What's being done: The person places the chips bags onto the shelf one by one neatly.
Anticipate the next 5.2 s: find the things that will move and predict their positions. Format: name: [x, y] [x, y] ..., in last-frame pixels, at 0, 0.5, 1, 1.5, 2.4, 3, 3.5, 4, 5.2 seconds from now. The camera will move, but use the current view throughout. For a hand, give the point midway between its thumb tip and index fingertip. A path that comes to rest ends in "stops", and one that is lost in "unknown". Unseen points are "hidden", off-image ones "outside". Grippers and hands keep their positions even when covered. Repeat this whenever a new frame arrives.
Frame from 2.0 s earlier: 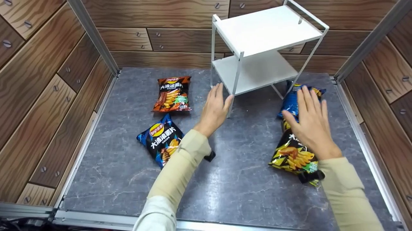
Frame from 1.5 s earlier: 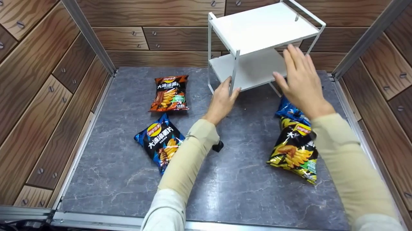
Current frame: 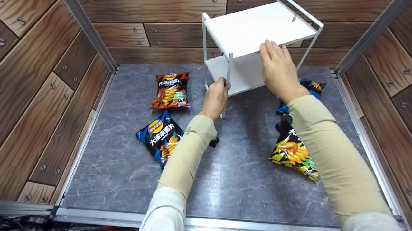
white two-tier shelf rack: [251, 60] [248, 64] [244, 65] [241, 66] [240, 72] [235, 75] stops
left hand: [234, 89] [229, 93] [224, 95] [218, 98] [207, 98] [199, 100] [197, 68] [206, 65] [208, 65]
right hand: [268, 59] [267, 62] [276, 58] [301, 50] [300, 62] [293, 68] [293, 67] [294, 67] [300, 88]

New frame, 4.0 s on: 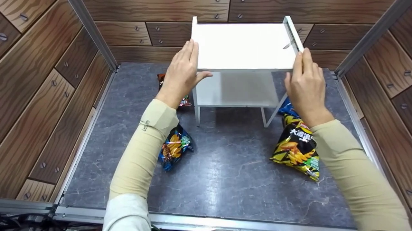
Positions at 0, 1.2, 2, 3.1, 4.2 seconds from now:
right hand: [297, 66] [303, 87] [293, 142] [292, 155] [306, 152]

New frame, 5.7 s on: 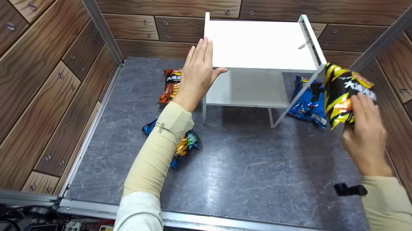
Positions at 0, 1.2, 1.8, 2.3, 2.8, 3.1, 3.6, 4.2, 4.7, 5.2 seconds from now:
yellow and black chips bag: [349, 98] [356, 42] [311, 36] [269, 39] [250, 40] [242, 39] stops
right hand: [355, 115] [358, 55] [317, 49] [276, 48] [245, 56] [233, 56] [228, 56] [230, 55] [248, 49] [296, 48]

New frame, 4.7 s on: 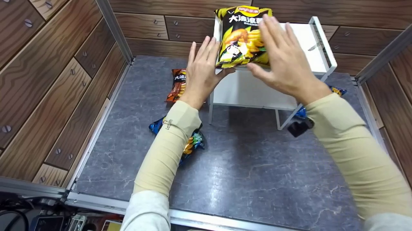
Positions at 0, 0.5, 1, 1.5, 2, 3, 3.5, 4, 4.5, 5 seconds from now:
blue and black chips bag: [328, 95] [328, 95] [328, 95] [328, 95] [328, 95] [326, 99] [327, 99] [329, 99] [327, 105] [321, 113]
right hand: [258, 50] [306, 50] [348, 60] [343, 87] [330, 106] [322, 118] [320, 116] [315, 121] [314, 127] [313, 135]

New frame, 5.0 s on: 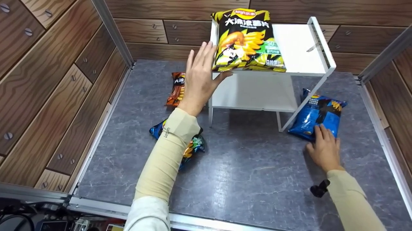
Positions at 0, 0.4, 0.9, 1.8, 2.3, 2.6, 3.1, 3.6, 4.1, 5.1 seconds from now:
blue and black chips bag: [318, 116] [317, 122] [317, 127] [320, 125] [324, 121] [326, 120] [334, 121] [331, 125] [330, 128] [334, 131]
right hand: [315, 137] [312, 143] [310, 141] [317, 136] [330, 134] [340, 132] [344, 131] [338, 143] [333, 147] [321, 145]

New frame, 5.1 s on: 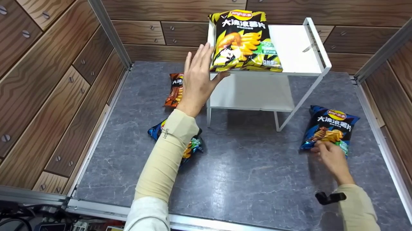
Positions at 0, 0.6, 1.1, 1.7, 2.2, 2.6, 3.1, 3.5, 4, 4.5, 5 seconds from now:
blue and black chips bag: [330, 130] [330, 130] [329, 130] [330, 131] [330, 132] [329, 131] [329, 128] [334, 117] [357, 92] [373, 65] [362, 42]
right hand: [318, 144] [324, 135] [315, 141] [321, 141] [322, 139] [326, 137] [329, 134] [335, 125] [359, 104] [377, 77] [367, 54]

